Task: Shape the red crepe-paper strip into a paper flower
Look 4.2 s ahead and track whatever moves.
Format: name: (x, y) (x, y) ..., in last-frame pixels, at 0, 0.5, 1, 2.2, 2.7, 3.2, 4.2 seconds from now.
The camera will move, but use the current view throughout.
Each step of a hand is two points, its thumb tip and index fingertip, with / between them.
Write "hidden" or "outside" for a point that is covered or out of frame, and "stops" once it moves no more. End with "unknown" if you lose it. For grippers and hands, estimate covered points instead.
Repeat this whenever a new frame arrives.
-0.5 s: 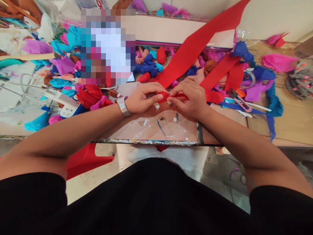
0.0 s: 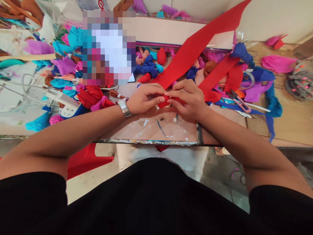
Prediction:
right hand: (169, 102)/(165, 95) (167, 103)/(161, 94) (165, 103)/(164, 97) (167, 102)/(164, 94) (167, 102)/(167, 96) (167, 100)/(170, 99) (167, 102)/(163, 93)

